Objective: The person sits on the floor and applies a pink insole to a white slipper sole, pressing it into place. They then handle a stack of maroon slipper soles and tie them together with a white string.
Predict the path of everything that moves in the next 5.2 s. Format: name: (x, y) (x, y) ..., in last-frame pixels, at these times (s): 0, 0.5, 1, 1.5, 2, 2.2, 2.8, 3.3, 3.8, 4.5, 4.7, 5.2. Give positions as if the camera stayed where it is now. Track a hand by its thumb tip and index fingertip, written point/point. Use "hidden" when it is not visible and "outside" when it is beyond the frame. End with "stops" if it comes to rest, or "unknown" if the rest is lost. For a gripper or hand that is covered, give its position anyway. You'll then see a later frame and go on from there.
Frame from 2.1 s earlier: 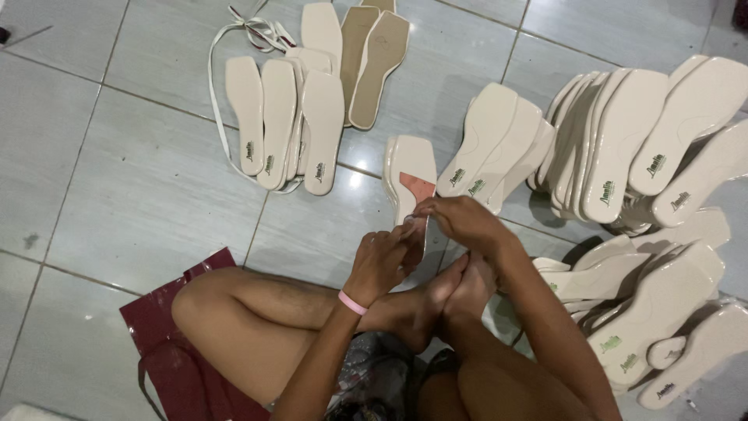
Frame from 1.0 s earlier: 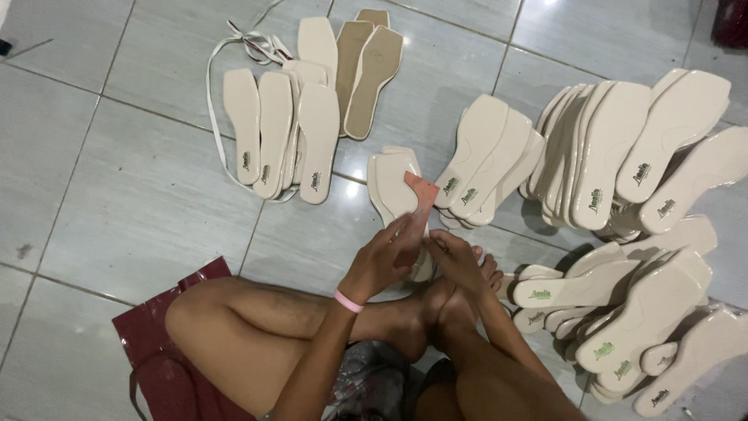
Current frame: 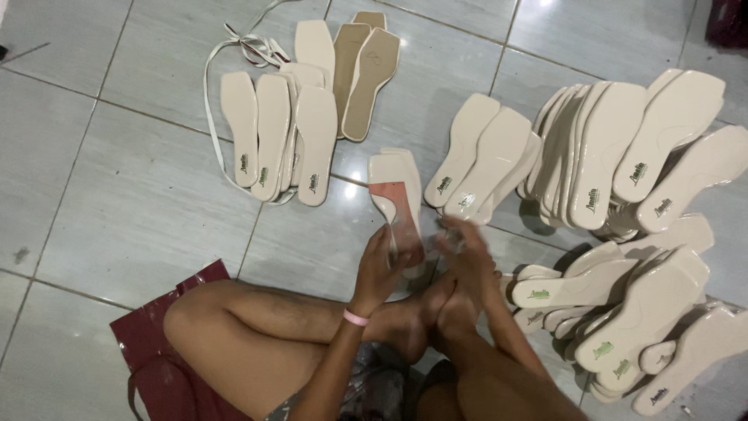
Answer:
left hand: (411, 253)/(387, 221) (401, 281)/(397, 213) (409, 265)/(404, 208) (410, 270)/(407, 218) (404, 277)/(405, 226) (404, 277)/(404, 228) (406, 278)/(403, 229) (406, 277)/(407, 230) (406, 280)/(411, 229) (407, 281)/(410, 233) (406, 280)/(409, 233) (403, 270)/(408, 235)
right hand: (440, 236)/(447, 215) (422, 261)/(424, 232) (416, 279)/(421, 233) (415, 279)/(424, 230) (418, 277)/(421, 229) (418, 277)/(420, 226) (417, 282)/(416, 229) (416, 279)/(417, 228) (415, 280)/(417, 226) (415, 281)/(418, 228) (415, 281)/(418, 227) (452, 211)/(444, 208)

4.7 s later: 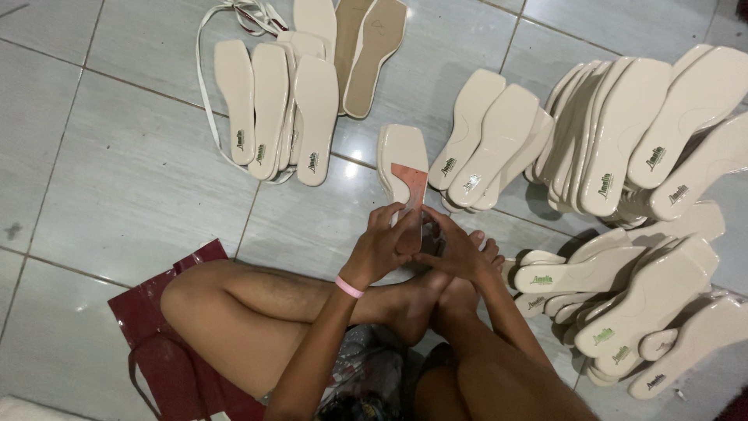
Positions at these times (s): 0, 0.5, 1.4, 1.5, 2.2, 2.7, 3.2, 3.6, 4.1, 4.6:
cream slipper sole: (496, 145) (505, 126) (501, 111) stops
cream slipper sole: (406, 187) (406, 187) (406, 187) (406, 187) (408, 193) (519, 126) stops
left hand: (409, 259)/(415, 212) (407, 249)/(413, 214) (401, 251)/(402, 238) (402, 251)/(403, 242) (413, 252)/(403, 204) (409, 257)/(404, 207) (408, 253)/(404, 209) (407, 254)/(407, 211) (408, 252)/(407, 211) (399, 252)/(407, 217)
right hand: (418, 261)/(423, 206) (460, 190)/(451, 187) (426, 188)/(417, 186) (411, 182)/(402, 175) (428, 222)/(428, 213) (492, 183)/(516, 162) (423, 238)/(421, 207) (422, 240)/(421, 205) (421, 240)/(419, 205) (435, 192)/(425, 190)

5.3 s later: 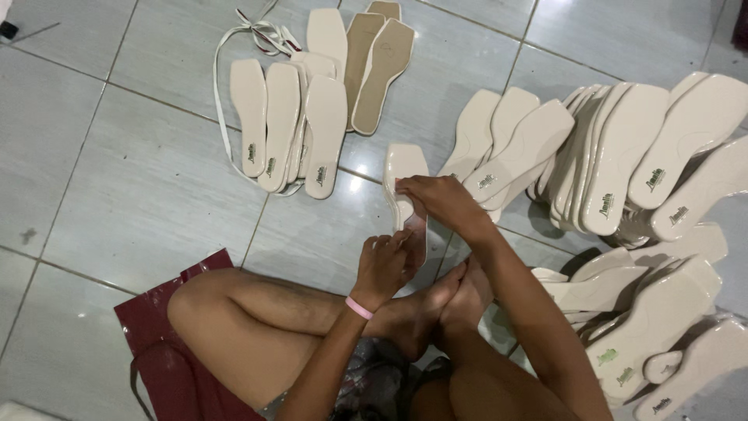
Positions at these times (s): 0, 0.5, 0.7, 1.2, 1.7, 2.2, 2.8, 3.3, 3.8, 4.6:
cream slipper sole: (409, 205) (408, 208) (408, 207) (517, 146) (510, 138) (510, 138) (510, 138) (510, 138) (510, 138) hidden
cream slipper sole: hidden hidden hidden (406, 201) (406, 201) (406, 201) (406, 201) (406, 201) (406, 201) (530, 154)
left hand: (409, 267)/(409, 246) (414, 265)/(407, 226) (419, 267)/(404, 220) (412, 267)/(404, 222) (408, 271)/(403, 226) (408, 271)/(408, 228) (402, 269)/(403, 249) (403, 269)/(400, 253) (405, 260)/(408, 224) (410, 272)/(408, 217)
right hand: (411, 196)/(402, 188) (429, 238)/(428, 230) (432, 236)/(430, 237) (502, 205)/(524, 189) (423, 259)/(423, 228) (422, 260)/(423, 230) (425, 218)/(418, 212) (427, 213)/(414, 208) (441, 207)/(438, 205) (496, 225)/(510, 214)

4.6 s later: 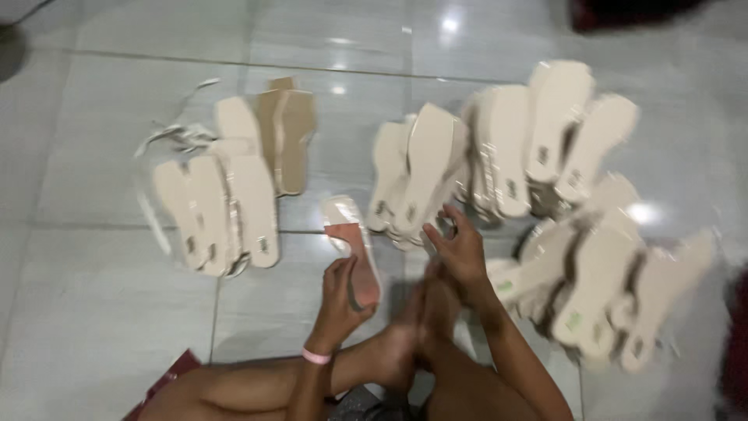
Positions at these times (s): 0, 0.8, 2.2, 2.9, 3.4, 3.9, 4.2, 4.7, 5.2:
pink insole-shaped piece: (358, 262) (400, 245) (371, 242) (311, 233) (321, 237) (315, 241) stops
cream slipper sole: (425, 167) hidden (380, 141) stops
left hand: (374, 307)/(352, 258) (418, 266)/(437, 246) (415, 261)/(443, 253) (332, 280)/(310, 247) (336, 281)/(313, 241) (334, 281)/(313, 252) (333, 275)/(313, 250) (328, 279)/(310, 252) (329, 282)/(310, 254)
right hand: (430, 234)/(439, 220) outside (474, 300)/(495, 284) (373, 228)/(383, 231) (376, 234)/(379, 240) (374, 246)/(384, 225) (377, 235)/(391, 226) (370, 240)/(382, 236) (368, 238)/(383, 234)

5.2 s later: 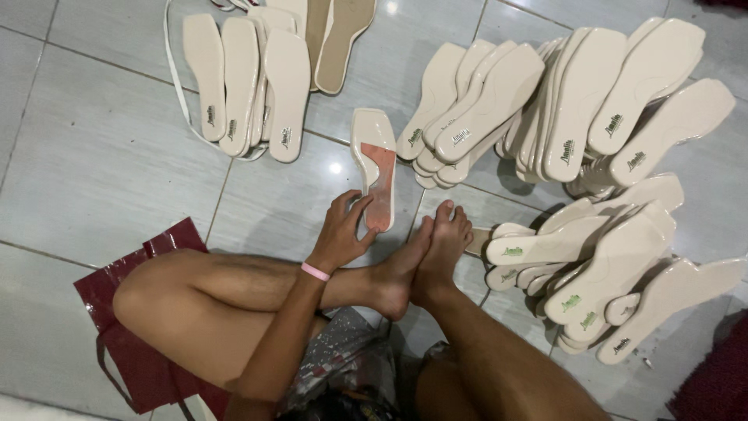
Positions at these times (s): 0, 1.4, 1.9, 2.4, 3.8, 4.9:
cream slipper sole: (375, 168) (375, 168) (375, 168) (375, 168) (375, 168) (379, 186)
left hand: (377, 231)/(370, 196) (379, 241)/(378, 196) (382, 241)/(385, 197) (385, 239)/(385, 202) (377, 238)/(379, 220) (390, 248)/(374, 191)
right hand: (448, 204)/(454, 204) (396, 234)/(395, 194) (398, 244)/(400, 205) (399, 242)/(398, 204) (394, 195)/(387, 190) (399, 210)/(400, 205)

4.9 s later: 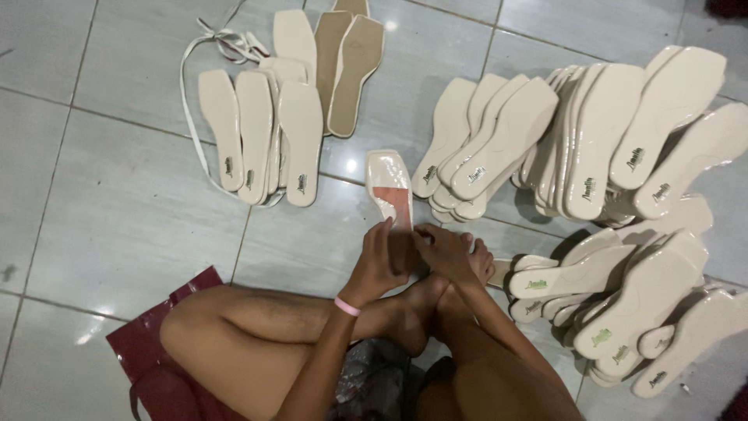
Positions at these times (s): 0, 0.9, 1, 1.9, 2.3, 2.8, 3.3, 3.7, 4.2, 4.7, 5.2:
cream slipper sole: (394, 210) (501, 136) (500, 134) (500, 134) (500, 134) (500, 134) (500, 134) (500, 134) (500, 134) hidden hidden
cream slipper sole: hidden (395, 214) (395, 214) (395, 214) (395, 214) (395, 214) (395, 214) (395, 214) (451, 172) (497, 135) (497, 135)
left hand: (407, 275)/(388, 219) (401, 277)/(394, 227) (401, 281)/(397, 230) (400, 281)/(402, 237) (401, 279)/(406, 242) (398, 268)/(396, 253) (396, 276)/(395, 255) (406, 276)/(395, 231) (405, 282)/(382, 222) (403, 269)/(396, 226) (402, 272)/(399, 228)
right hand: (415, 235)/(416, 229) (482, 211)/(497, 191) (442, 238)/(443, 216) (418, 272)/(418, 227) (423, 266)/(423, 224) (409, 228)/(402, 224) (411, 214)/(393, 202) (424, 222)/(423, 224) (473, 202)/(471, 201) (422, 242)/(424, 221) (420, 256)/(412, 225)

